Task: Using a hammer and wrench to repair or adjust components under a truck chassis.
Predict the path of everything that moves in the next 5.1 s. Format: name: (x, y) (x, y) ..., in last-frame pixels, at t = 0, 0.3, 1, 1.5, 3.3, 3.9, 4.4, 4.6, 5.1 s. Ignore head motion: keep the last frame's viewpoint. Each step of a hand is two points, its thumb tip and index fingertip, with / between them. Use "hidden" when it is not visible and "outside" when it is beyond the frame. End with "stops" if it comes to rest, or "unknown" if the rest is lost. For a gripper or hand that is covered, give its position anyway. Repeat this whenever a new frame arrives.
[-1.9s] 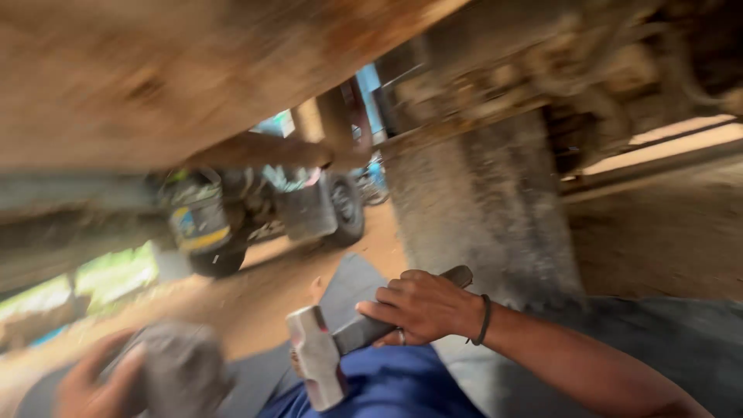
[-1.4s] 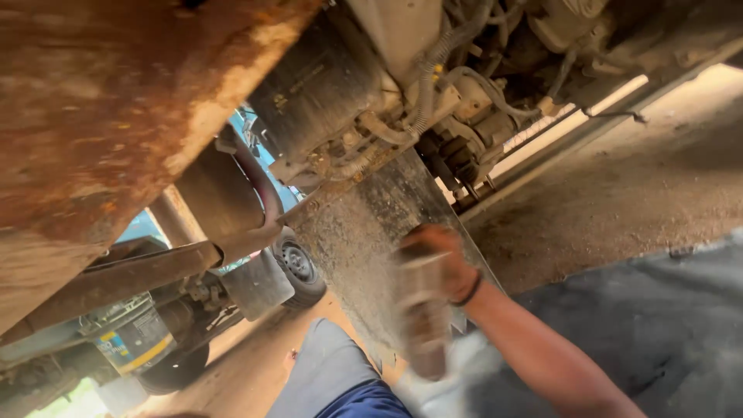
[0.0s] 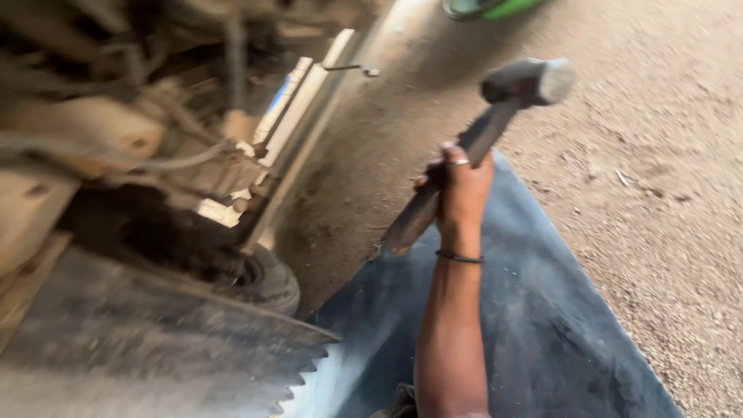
short-handled sledgehammer: (478, 139) (480, 157) (482, 172) (488, 179) (439, 141) (447, 145) (412, 125) stops
silver offset ring wrench: hidden hidden hidden hidden hidden (348, 83) (364, 90) (364, 94) (357, 95)
left hand: (440, 154)/(467, 128) (452, 160)/(479, 148) (453, 171)/(476, 165) (457, 180)/(472, 178) (387, 194)/(371, 172) (361, 87)/(342, 60) (372, 73)/(361, 88) (370, 74)/(354, 93) (360, 80)/(357, 92)
right hand: (453, 146)/(465, 138) (454, 164)/(486, 150) (460, 169)/(484, 161) (465, 173)/(480, 171) (429, 138)/(435, 132) (439, 138)/(450, 133) (394, 132)/(416, 112) (397, 128)/(415, 111) (394, 126)/(408, 109)

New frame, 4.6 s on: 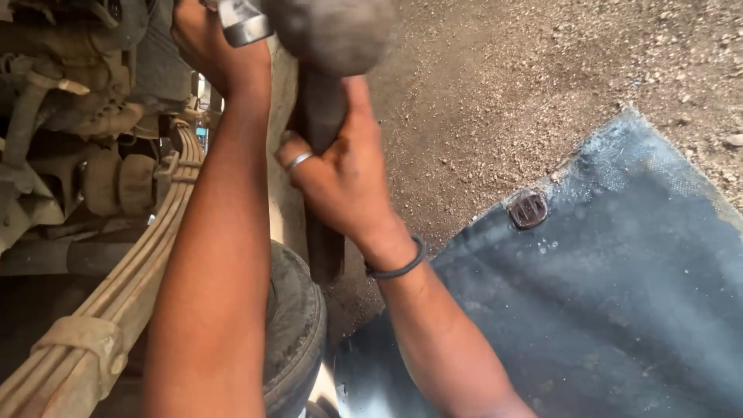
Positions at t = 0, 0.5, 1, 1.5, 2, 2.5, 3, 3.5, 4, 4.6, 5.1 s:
short-handled sledgehammer: (323, 107) (312, 112) (312, 109) (289, 126) (293, 105) (309, 89) (424, 95) (476, 83) (420, 90) (370, 113) (297, 148)
silver offset ring wrench: (238, 16) (227, 25) (231, 25) (147, 56) (198, 33) (209, 15) (221, 22) (207, 44) (190, 35) (184, 45) (182, 54)
left hand: outside/(223, 20) outside/(225, 15) outside/(227, 9) outside outside/(217, 6) outside/(215, 2) outside/(226, 8) (192, 2)/(208, 30) outside/(202, 19) outside/(212, 22) outside/(214, 25)
right hand: (292, 141)/(321, 61) (278, 148)/(298, 71) (278, 126)/(305, 63) (263, 154)/(287, 87) (262, 112)/(293, 54) (268, 107)/(288, 69) (394, 81)/(376, 91) (456, 48)/(469, 52) (385, 58)/(411, 69) (320, 100)/(350, 98) (253, 151)/(250, 123)

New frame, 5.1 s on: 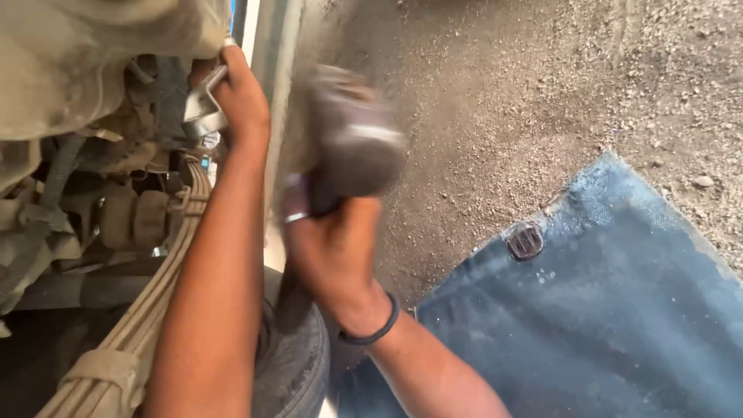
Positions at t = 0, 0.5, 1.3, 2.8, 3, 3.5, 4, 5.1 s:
short-handled sledgehammer: (327, 186) (262, 189) (263, 162) (244, 188) (336, 149) (367, 167) (373, 168) (328, 191)
silver offset ring wrench: (209, 91) (195, 80) (202, 105) (192, 81) (196, 98) (193, 95) (198, 91) (298, 34)
left hand: (229, 43)/(240, 66) (230, 45)/(246, 59) (221, 39)/(213, 33) (233, 53)/(238, 52) (228, 49)/(228, 54) (223, 46)/(242, 44) (221, 41)/(232, 33) (215, 41)/(212, 31)
right hand: (287, 186)/(289, 163) (260, 195)/(274, 141) (270, 150)/(301, 120) (254, 187)/(264, 156) (331, 124)/(361, 109) (373, 139)/(402, 144) (331, 174)/(368, 130) (379, 11)/outside

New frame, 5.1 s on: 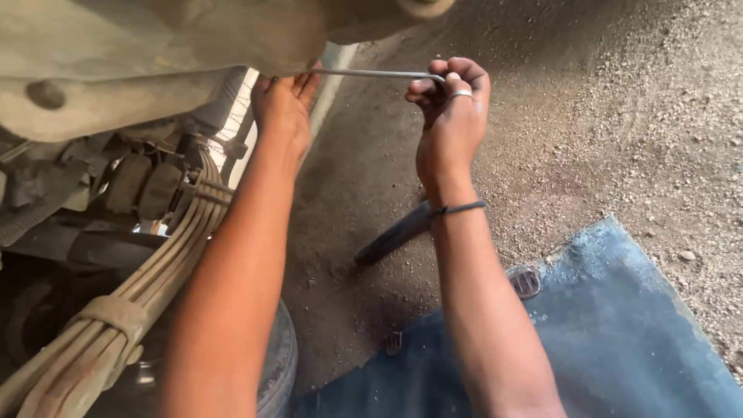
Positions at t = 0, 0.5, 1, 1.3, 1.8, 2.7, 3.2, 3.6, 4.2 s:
silver offset ring wrench: (374, 74) (381, 80) (376, 83) (371, 80) (373, 79) (377, 72) (310, 95) (296, 95) (376, 80)
left hand: (292, 61)/(290, 52) (305, 53)/(291, 46) (293, 59)/(297, 50) (293, 56)/(300, 46) (294, 53)/(294, 47) (294, 49)/(299, 38) (286, 42)/(299, 49) (278, 33)/(299, 54) (301, 55)/(308, 53)
right hand: (458, 75)/(456, 62) (458, 91)/(460, 76) (434, 103)/(457, 88) (454, 87)/(454, 72) (449, 84)/(439, 91) (464, 74)/(436, 72) (324, 120)/(323, 89) (280, 122)/(286, 88) (457, 86)/(460, 78)

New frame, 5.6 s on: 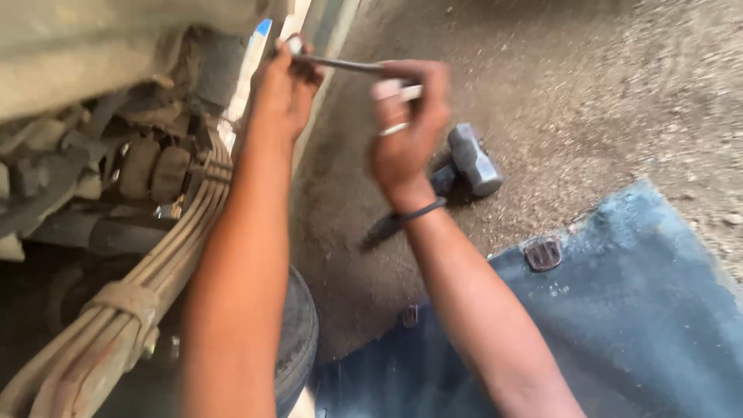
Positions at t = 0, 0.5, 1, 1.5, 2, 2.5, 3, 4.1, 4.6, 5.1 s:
silver offset ring wrench: (351, 66) (380, 47) (385, 44) (386, 36) (313, 67) (353, 43) (378, 64) (385, 50) (294, 67) (375, 53)
left hand: (283, 38)/(307, 36) (292, 33)/(294, 27) (292, 21)/(298, 19) (291, 30)/(300, 23) (288, 16)/(299, 19) (290, 37)/(314, 42) (296, 40)/(298, 32) (290, 36)/(297, 37) (274, 48)/(291, 33) (285, 39)/(292, 37)
right hand: (387, 83)/(388, 76) (459, 51)/(456, 38) (462, 42)/(447, 63) (483, 31)/(471, 55) (291, 91)/(345, 85) (389, 23)/(395, 55) (461, 57)/(455, 75) (477, 47)/(464, 66) (266, 102)/(316, 39) (462, 44)/(448, 66)

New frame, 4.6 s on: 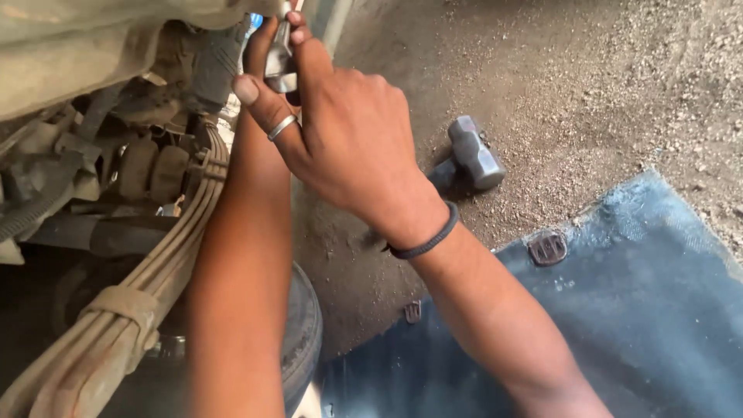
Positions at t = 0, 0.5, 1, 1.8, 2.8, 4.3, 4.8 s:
silver offset ring wrench: (281, 56) (366, 37) (370, 27) (368, 23) (343, 14) (353, 20) (298, 31)
left hand: (261, 36)/(278, 20) (273, 25)/(281, 23) (277, 18)/(284, 14) (273, 13)/(283, 13) outside/(260, 5) outside/(280, 1) (287, 4)/(302, 21)
right hand: (247, 95)/(298, 25) (454, 24)/(441, 49) (460, 16)/(445, 32) (466, 10)/(445, 41) (455, 15)/(442, 49) (437, 6)/(428, 39) (284, 59)/(335, 49)

